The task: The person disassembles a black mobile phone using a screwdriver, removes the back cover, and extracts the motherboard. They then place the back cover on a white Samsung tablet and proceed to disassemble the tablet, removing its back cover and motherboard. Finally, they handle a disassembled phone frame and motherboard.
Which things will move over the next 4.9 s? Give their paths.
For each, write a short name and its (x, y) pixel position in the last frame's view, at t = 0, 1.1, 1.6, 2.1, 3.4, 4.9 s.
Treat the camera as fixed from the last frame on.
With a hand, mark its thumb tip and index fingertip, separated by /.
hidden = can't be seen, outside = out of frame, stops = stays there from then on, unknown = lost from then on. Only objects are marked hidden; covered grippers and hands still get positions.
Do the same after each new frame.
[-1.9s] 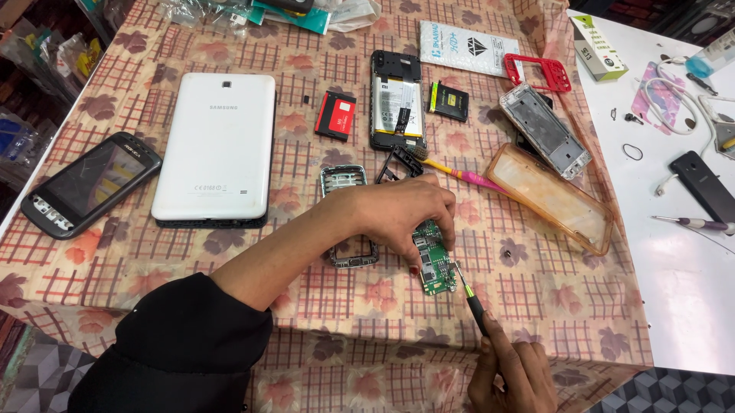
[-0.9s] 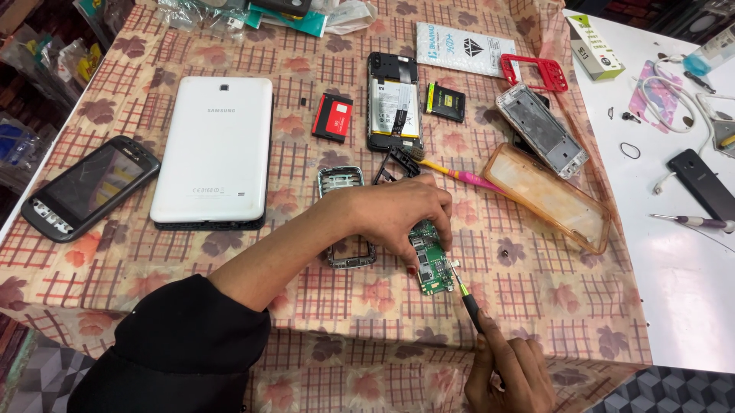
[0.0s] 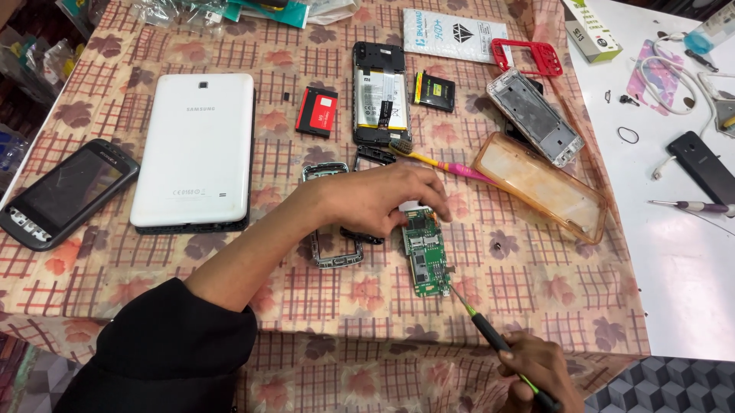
green phone circuit board: (425, 252) (425, 266) (426, 267) (435, 265) (434, 273) (433, 278)
black and lime-green screwdriver: (496, 342) (440, 348) (445, 354) (460, 340) (471, 333) (459, 333)
left hand: (400, 228)/(447, 218) (400, 267)/(433, 237) (405, 276)/(440, 250) (429, 286)/(422, 244) (433, 272)/(478, 225) (419, 306)/(439, 255)
right hand: (514, 374)/(506, 352) (439, 397)/(441, 360) (454, 399)/(449, 370) (460, 381)/(463, 360) (474, 366)/(477, 346) (459, 352)/(465, 323)

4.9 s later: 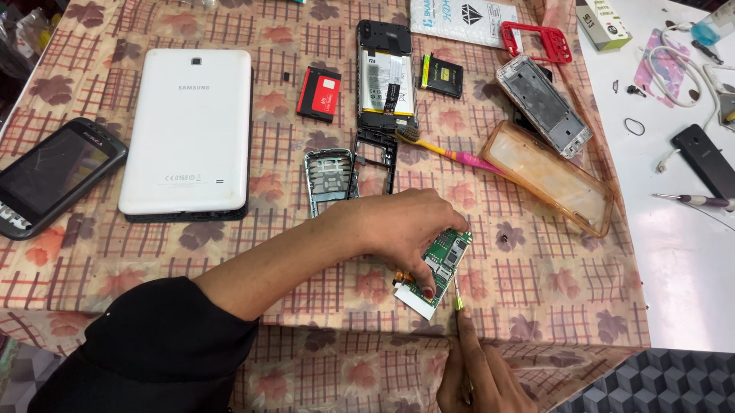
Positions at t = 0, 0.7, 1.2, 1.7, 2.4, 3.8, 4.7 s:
green phone circuit board: (438, 268) (441, 286) (440, 286) (439, 288) (439, 287) (423, 283) (437, 270)
black and lime-green screwdriver: (462, 324) (474, 336) (480, 328) (464, 331) (461, 332) (463, 339) (463, 342)
left hand: (424, 297)/(444, 244) (429, 311)/(445, 264) (429, 311)/(440, 264) (425, 311)/(434, 266) (425, 311)/(437, 266) (396, 303)/(463, 256) (413, 289)/(472, 238)
right hand: (461, 342)/(468, 314) (489, 347)/(492, 311) (492, 357)/(483, 319) (470, 364)/(476, 323) (466, 363)/(471, 332) (461, 358)/(477, 326) (467, 360)/(477, 331)

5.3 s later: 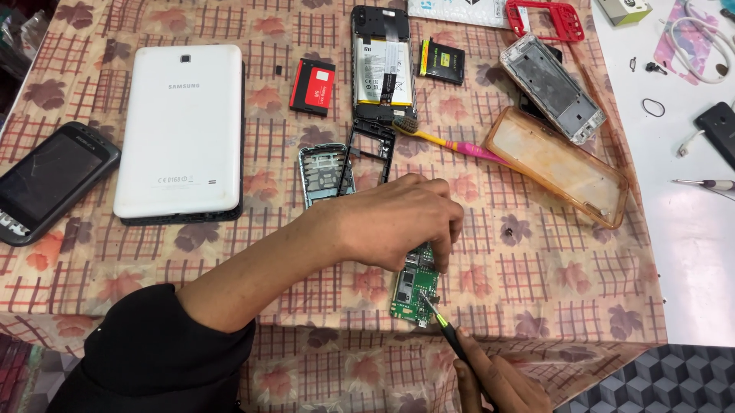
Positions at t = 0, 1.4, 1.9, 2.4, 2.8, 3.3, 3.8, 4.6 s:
green phone circuit board: (417, 282) (429, 285) (426, 286) (425, 286) (427, 285) (441, 289) (454, 282) (451, 277)
black and lime-green screwdriver: (454, 340) (436, 330) (431, 332) (430, 330) (435, 326) (495, 340) (444, 372) (383, 411)
left hand: (397, 260)/(439, 271) (403, 271)/(441, 266) (405, 265)/(433, 259) (407, 262)/(431, 258) (406, 263)/(431, 261) (414, 278)/(440, 263) (423, 288)/(436, 252) (425, 289)/(436, 250)
right hand: (463, 362)/(471, 331) (445, 355)/(448, 322) (441, 355)/(445, 326) (437, 354)/(443, 327) (442, 348)/(445, 319) (517, 370)/(520, 342) (502, 293)/(499, 285) (413, 400)/(402, 387)

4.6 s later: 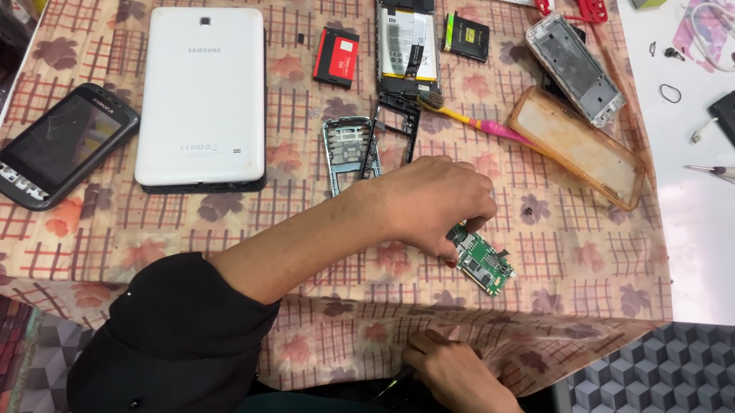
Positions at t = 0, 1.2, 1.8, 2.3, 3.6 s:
black and lime-green screwdriver: (393, 384) (615, 272) (512, 265) (487, 282) (578, 277)
left hand: (448, 267)/(461, 229) (438, 256)/(464, 229) stops
right hand: (423, 375)/(412, 362) (604, 262)/(651, 233) (494, 273)/(525, 249) (488, 283)/(500, 269) (584, 285)/(668, 245)

